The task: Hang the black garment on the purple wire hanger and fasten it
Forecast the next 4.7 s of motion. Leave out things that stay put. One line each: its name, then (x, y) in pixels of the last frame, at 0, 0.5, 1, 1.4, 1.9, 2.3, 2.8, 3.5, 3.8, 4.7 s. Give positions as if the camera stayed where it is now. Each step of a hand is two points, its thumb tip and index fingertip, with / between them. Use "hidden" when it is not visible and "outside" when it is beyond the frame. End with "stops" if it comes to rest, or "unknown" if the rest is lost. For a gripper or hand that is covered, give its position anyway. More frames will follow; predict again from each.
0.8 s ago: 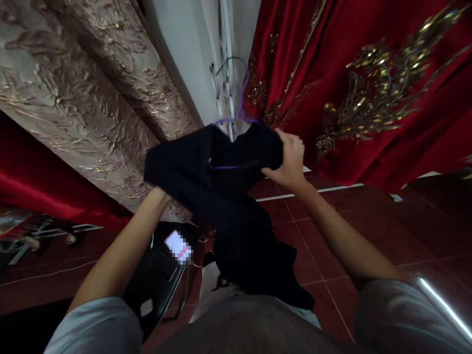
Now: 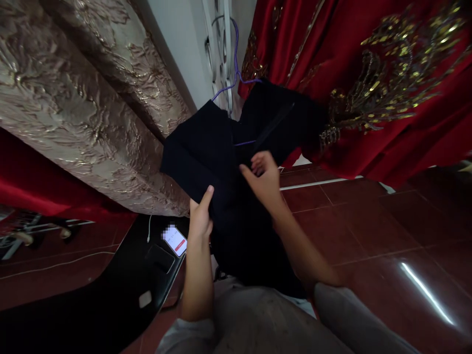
black garment: (235, 182) (239, 180) (240, 176) (241, 178) (243, 179) (238, 179) (249, 185) (245, 221) (247, 216) (239, 203)
left hand: (211, 186)/(203, 180) (221, 197)/(206, 185) (246, 201)/(243, 184) (241, 200)/(238, 188) (235, 188)/(230, 181) (222, 120)/(217, 120) (199, 160)/(198, 162) (240, 157)/(241, 156) (233, 197)/(231, 196) (184, 129)/(188, 132)
right hand: (246, 165)/(255, 163) (239, 197)/(246, 199) (247, 195)/(249, 206) (244, 197)/(244, 207) (245, 92)/(241, 121) (239, 119)/(241, 135) (230, 163)/(235, 172) (235, 179)/(240, 166) (246, 158)/(244, 161) (256, 141)/(259, 148)

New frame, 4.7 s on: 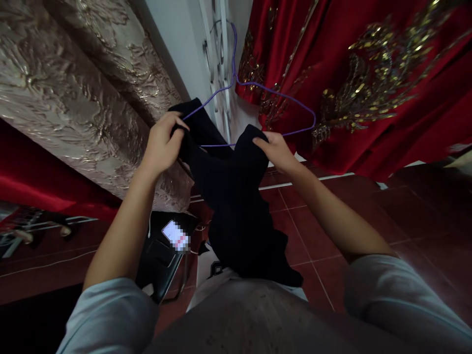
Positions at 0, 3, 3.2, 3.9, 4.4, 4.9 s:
black garment: (236, 197) (276, 130) (291, 145) (229, 183) (240, 167) (242, 168)
purple wire hanger: (235, 92) (262, 12) outside (192, 108) (217, 82) (216, 87)
left hand: (185, 127)/(188, 130) (195, 90)/(191, 82) (186, 64)/(223, 93) (170, 140)/(161, 115) (230, 171)/(238, 154) (241, 183)/(236, 185)
right hand: (252, 139)/(255, 146) (403, 52)/(416, 51) (352, 132)/(352, 114) (285, 106)/(281, 124) (324, 88)/(310, 108) (301, 125)/(310, 118)

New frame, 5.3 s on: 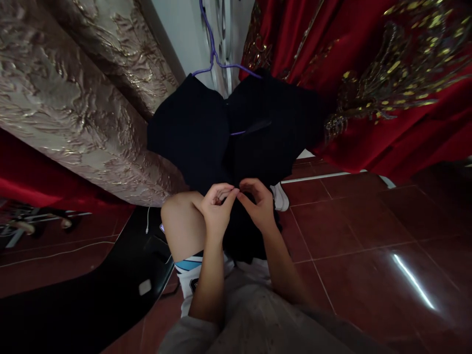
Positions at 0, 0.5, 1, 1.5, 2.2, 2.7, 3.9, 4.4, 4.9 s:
black garment: (236, 162) (241, 161) (238, 158) (239, 156) (236, 164) (238, 166) (237, 208) (243, 190) (234, 179)
left hand: (237, 190)/(231, 188) (240, 191)/(241, 184) (234, 190)/(237, 187) (215, 83)/(212, 90) (222, 109)/(218, 116) (221, 119)/(221, 121) (195, 174)/(197, 179) unknown
right hand: (237, 195)/(240, 187) (244, 192)/(245, 189) (241, 196)/(240, 192) (244, 185)/(243, 186) (226, 92)/(226, 108) (218, 85)/(221, 100) (218, 187)/(212, 167) (241, 154)/(243, 149) (247, 126)/(258, 137)

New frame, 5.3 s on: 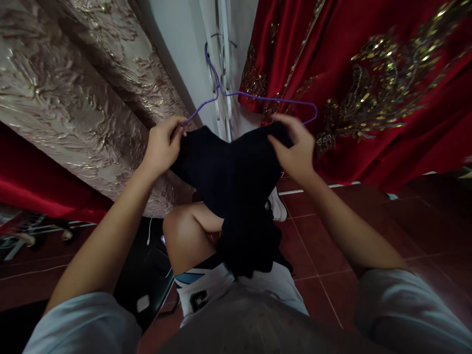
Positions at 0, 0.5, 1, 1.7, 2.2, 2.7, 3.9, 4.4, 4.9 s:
black garment: (237, 187) (255, 162) (246, 166) (216, 229) (233, 170) (232, 174) (235, 174) (241, 170) (241, 169)
purple wire hanger: (221, 95) (217, 92) (218, 93) (183, 154) (251, 80) (230, 79) (234, 100) stops
left hand: (185, 126)/(189, 125) (188, 112)/(190, 111) (181, 123)/(183, 123) (218, 145)/(214, 155) (164, 151)/(193, 161) (218, 202)/(211, 197) (222, 227)/(219, 229) (233, 207)/(233, 202) (236, 206)/(238, 210)

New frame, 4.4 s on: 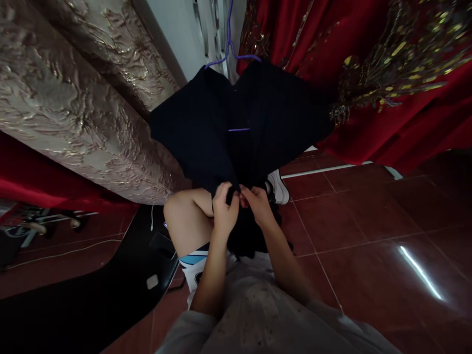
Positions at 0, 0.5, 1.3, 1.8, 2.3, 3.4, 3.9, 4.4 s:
black garment: (240, 152) (240, 152) (236, 157) (249, 154) (250, 208) (238, 182) (261, 158) (250, 150)
left hand: (232, 193)/(232, 188) (236, 192)/(238, 196) (232, 101)/(229, 103) (194, 148)/(195, 153) (244, 156)/(249, 153) (192, 103)/(187, 89) (185, 93)/(176, 90) (170, 98)/(173, 98)
right hand: (240, 184)/(242, 198) (240, 174)/(238, 186) (238, 115)/(238, 132) (238, 156)/(238, 169) (235, 168)/(232, 170) (266, 127)/(264, 125) unknown

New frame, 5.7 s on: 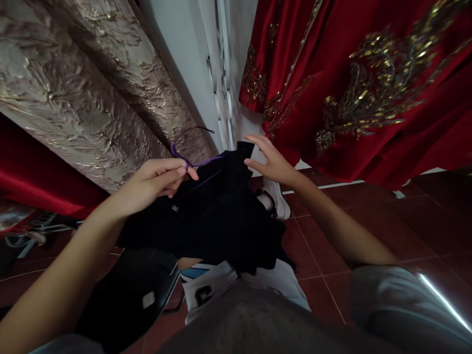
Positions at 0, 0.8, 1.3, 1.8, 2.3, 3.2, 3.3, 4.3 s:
black garment: (218, 216) (240, 180) (240, 172) (241, 173) (239, 170) (254, 163) (253, 165) (234, 206)
purple wire hanger: (190, 166) (218, 94) (216, 101) stops
left hand: (191, 169)/(196, 178) (220, 182)/(222, 169) (235, 198)/(225, 188) (241, 204)/(237, 200) (251, 189)/(246, 179) (199, 165)/(196, 166) (205, 169)/(202, 169) (199, 201)/(194, 204)
right hand: (246, 161)/(243, 142) (321, 111)/(308, 118) (240, 194)/(239, 206) (239, 199)/(240, 211) (224, 107)/(223, 131) (228, 175)/(227, 184) (246, 180)/(242, 188) (229, 141)/(228, 143)

